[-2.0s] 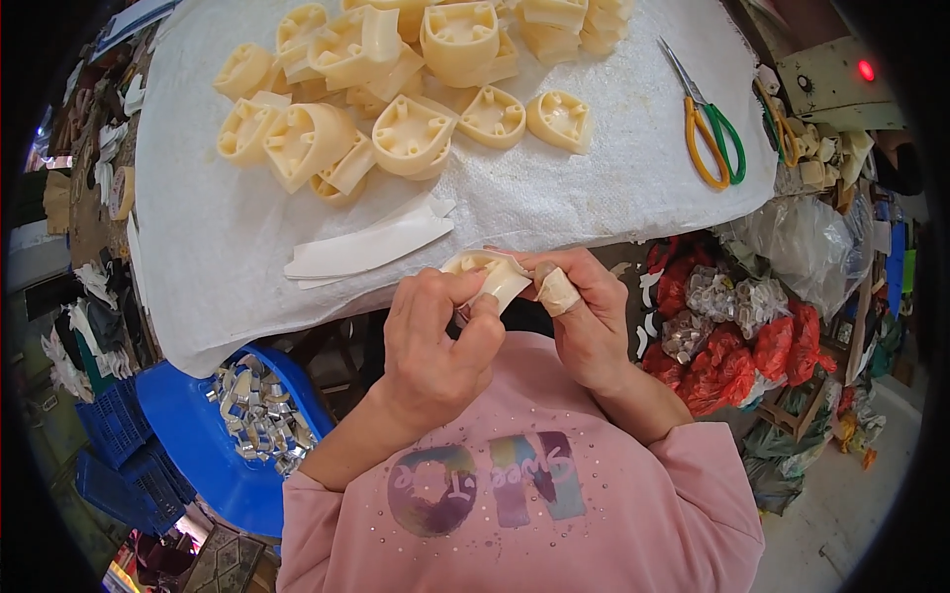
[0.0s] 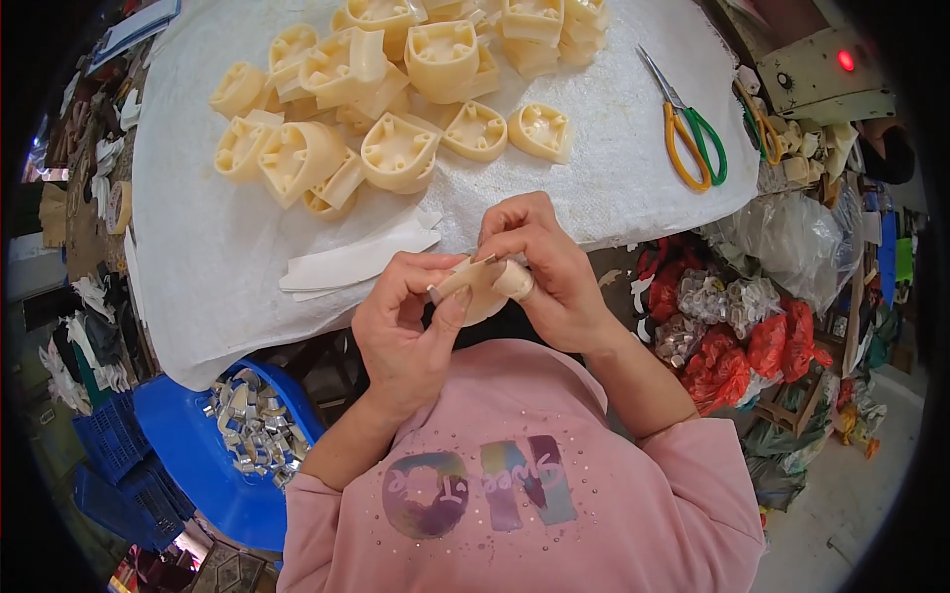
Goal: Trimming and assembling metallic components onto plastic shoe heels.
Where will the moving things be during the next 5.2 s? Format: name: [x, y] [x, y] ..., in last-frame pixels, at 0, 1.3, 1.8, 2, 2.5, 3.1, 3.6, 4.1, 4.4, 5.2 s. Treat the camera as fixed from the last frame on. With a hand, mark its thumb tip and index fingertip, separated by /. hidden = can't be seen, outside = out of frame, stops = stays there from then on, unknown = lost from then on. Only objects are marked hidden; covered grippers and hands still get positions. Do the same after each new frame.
cream plastic heel with silver wrap: [477, 288] [501, 274] [476, 293] [468, 307] [471, 311] [459, 289] [455, 288] [459, 265] [455, 259] [470, 290]
left hand: [468, 293]/[455, 283] [440, 335]/[445, 210] [456, 293]/[464, 222] [440, 269]/[470, 220] [406, 269]/[453, 205] [422, 254]/[424, 203] [413, 248]/[434, 240] [326, 244]/[432, 197] [489, 328]/[426, 196] [480, 316]/[458, 249]
right hand: [492, 281]/[484, 264] [500, 312]/[529, 187] [470, 344]/[502, 221] [473, 349]/[491, 234] [486, 240]/[455, 255] [470, 294]/[439, 229] [465, 303]/[436, 240] [486, 268]/[460, 205] [459, 292]/[462, 221] [483, 259]/[483, 258]

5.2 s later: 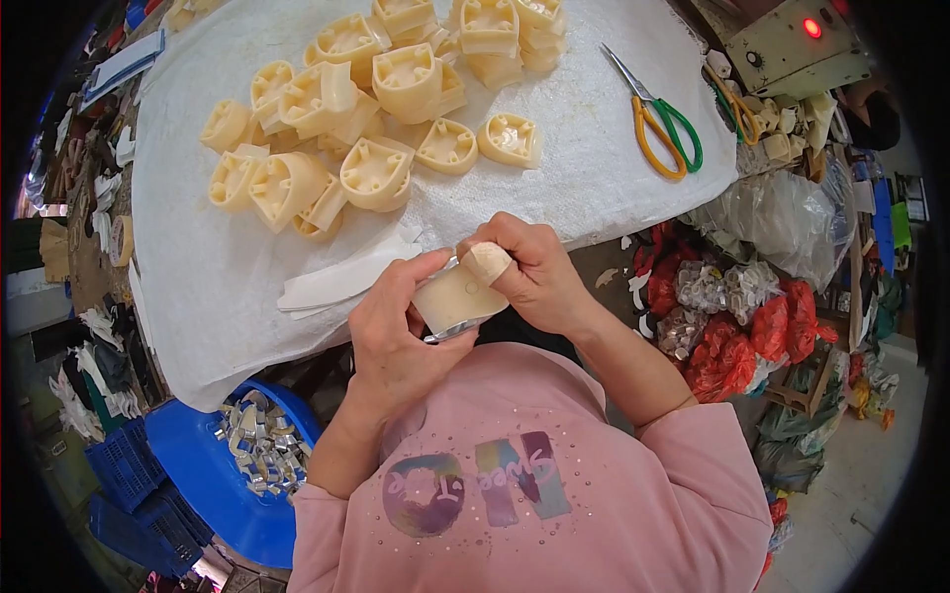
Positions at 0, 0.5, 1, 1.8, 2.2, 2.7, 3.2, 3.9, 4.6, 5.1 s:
cream plastic heel with silver wrap: [457, 298] [454, 290] [444, 279] [417, 278] [422, 275] [412, 297] [292, 358] [205, 460] [205, 460] hidden
white-backed silver strip: [349, 277] [349, 277] [349, 277] [349, 277] [349, 277] [349, 277] [349, 277] [349, 277] [301, 293] [348, 281]
left hand: [465, 321]/[436, 259] [475, 300]/[431, 256] [460, 290]/[441, 234] [454, 308]/[412, 222] [411, 318]/[399, 221] [380, 320]/[429, 237] [281, 373]/[317, 293] [264, 461]/[231, 463] [355, 325]/[343, 310] [387, 305]/[370, 263]
right hand: [461, 266]/[462, 266] [468, 251]/[447, 237] [466, 265]/[450, 218] [506, 258]/[495, 212] [484, 291]/[484, 256] [465, 308]/[464, 279] [407, 330]/[397, 295] [386, 286]/[367, 275] [390, 260]/[368, 257] [435, 264]/[436, 264]

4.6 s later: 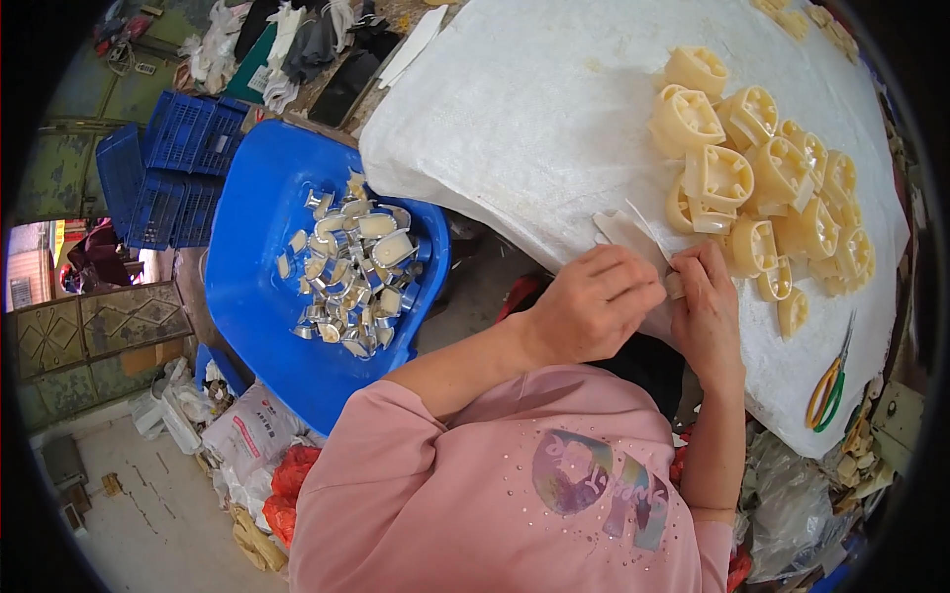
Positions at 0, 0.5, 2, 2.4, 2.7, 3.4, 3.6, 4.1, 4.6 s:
cream plastic heel: [793, 311] [793, 311] [772, 349] [754, 357] [734, 356] [737, 349] [734, 348] [716, 335] [709, 338]
white-backed silver strip: [649, 243] [694, 302] [704, 290] [697, 288] [697, 289] [693, 297] [692, 295] [689, 305] [689, 315]
left hand: [628, 298]/[650, 287] [679, 321]/[702, 287] [697, 262]/[717, 265] [707, 273]/[728, 274] [709, 280]/[732, 284] [707, 296]/[727, 285] [706, 297]/[726, 281] [697, 294]/[702, 297] [699, 314]/[691, 309]
right hand: [683, 288]/[681, 270] [732, 339]/[746, 347] [764, 374]/[788, 344] [749, 356]/[793, 349] [733, 353]/[771, 352] [732, 351]/[772, 346] [735, 346]/[770, 341] [708, 365]/[716, 346] [698, 366]/[710, 351]

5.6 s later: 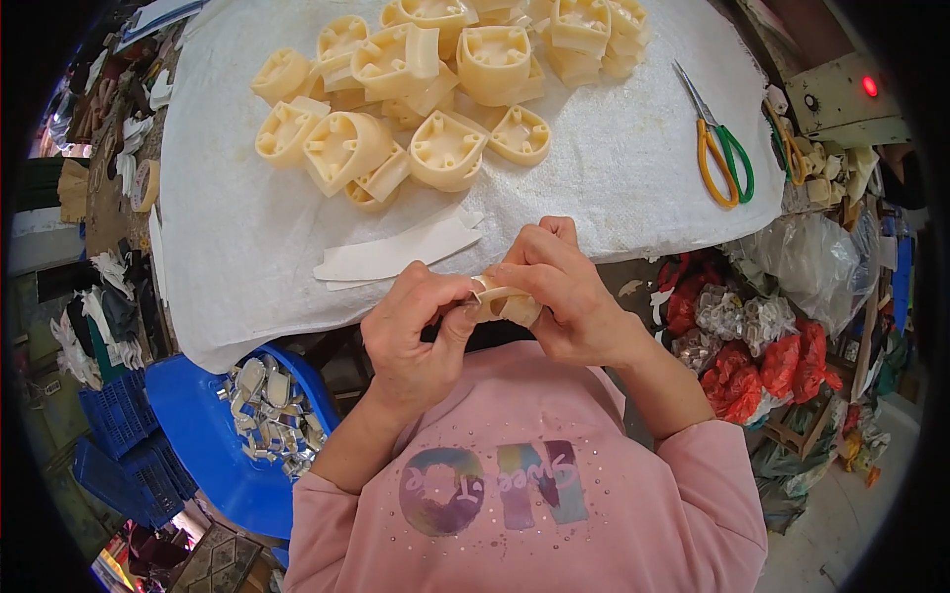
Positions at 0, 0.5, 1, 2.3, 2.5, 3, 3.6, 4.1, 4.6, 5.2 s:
cream plastic heel: [503, 301] [501, 307] [477, 275] [495, 281] [494, 277] [512, 295] [514, 298] [525, 298] [516, 285] [512, 292]
white-backed silver strip: [478, 289] [473, 300] [450, 307] [481, 310] [479, 314] [519, 311] [473, 289] [492, 289] [538, 274] [483, 276]
left hand: [482, 300]/[470, 285] [495, 300]/[475, 307] [467, 295]/[462, 292] [492, 316]/[492, 320] [474, 307]/[476, 306] [500, 326]/[493, 334] [501, 292]/[485, 275] [517, 291]/[505, 281] [508, 285]/[494, 274] [486, 289]/[500, 205]
right hand: [523, 309]/[490, 282] [528, 308]/[492, 297] [497, 307]/[481, 267] [530, 292]/[509, 266] [538, 282]/[515, 241] [520, 332]/[492, 246] [534, 287]/[522, 262] [530, 275]/[538, 266] [565, 237]/[547, 203] [515, 328]/[531, 215]

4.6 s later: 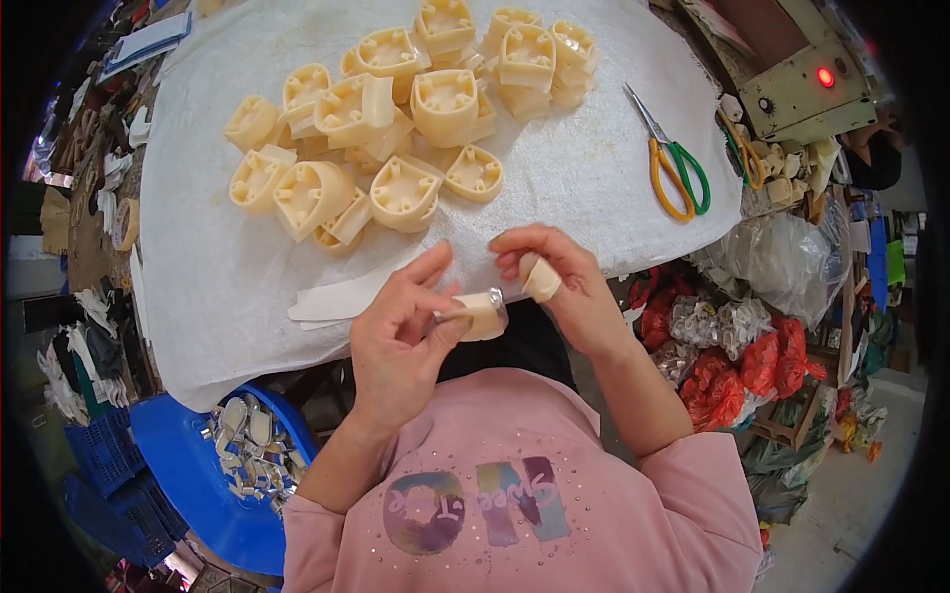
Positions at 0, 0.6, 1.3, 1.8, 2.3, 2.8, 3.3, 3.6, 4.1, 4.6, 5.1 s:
cream plastic heel: [475, 316] [470, 323] [462, 332] [480, 347] [462, 321] [456, 315] [443, 300] [478, 296] [471, 327] [480, 319] [468, 299]
white-backed silver strip: [496, 304] [443, 310] [461, 297] [461, 321] [458, 287] [460, 285] [413, 289] [483, 274] [470, 293] [477, 278] [475, 255]
left hand: [467, 317]/[454, 307] [444, 322]/[457, 241] [435, 297]/[457, 252] [423, 297]/[466, 253] [430, 280]/[433, 239] [416, 277]/[434, 271] [353, 281]/[421, 232] [503, 341]/[434, 238] [460, 342]/[466, 279] [488, 333]/[458, 288] [480, 305]/[446, 255]
right hand: [519, 267]/[501, 235] [478, 357]/[481, 250] [470, 364]/[452, 275] [460, 295]/[450, 306] [466, 319]/[441, 270] [472, 325]/[449, 270] [475, 310]/[472, 242] [472, 310]/[467, 258] [484, 287]/[478, 290] [499, 281]/[470, 269] [500, 275]/[468, 246]

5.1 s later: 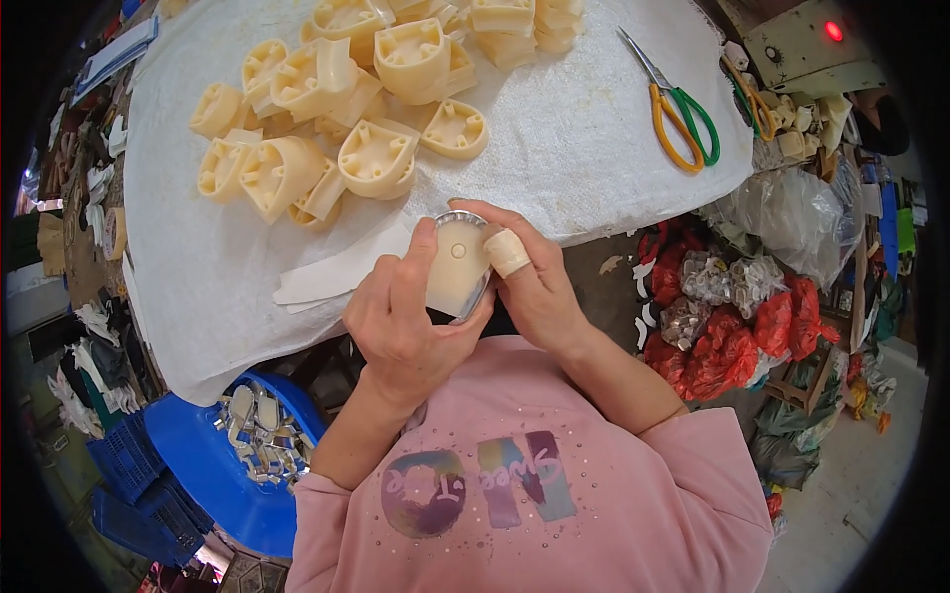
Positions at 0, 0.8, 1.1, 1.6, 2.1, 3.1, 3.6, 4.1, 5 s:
cream plastic heel: [456, 267] [485, 270] [506, 266] [495, 291] [478, 256] [494, 282] [479, 284] [480, 258] [510, 213]
white-backed silver strip: [460, 218] [467, 255] [476, 267] [467, 306] [502, 250] [506, 262] [484, 316] [482, 289] [523, 190]
scissors with yellow and green handles: [669, 102] [669, 102] [669, 102] [669, 102] [669, 102] [669, 102] [669, 102] [668, 103] [587, 289]
left hand: [472, 271]/[426, 221] [451, 288]/[500, 280] [473, 305]/[455, 288] [466, 309]/[478, 310] [461, 279]/[449, 273] [489, 303]/[458, 267] [509, 343]/[468, 220] [513, 313]/[470, 213] [503, 249]/[513, 180]
right hand: [489, 238]/[453, 209] [506, 245]/[476, 210] [516, 214]/[482, 214] [499, 244]/[468, 253] [519, 256]/[515, 218] [507, 279]/[515, 268] [536, 286]/[521, 256] [688, 134]/[696, 108] [590, 334]/[571, 283]

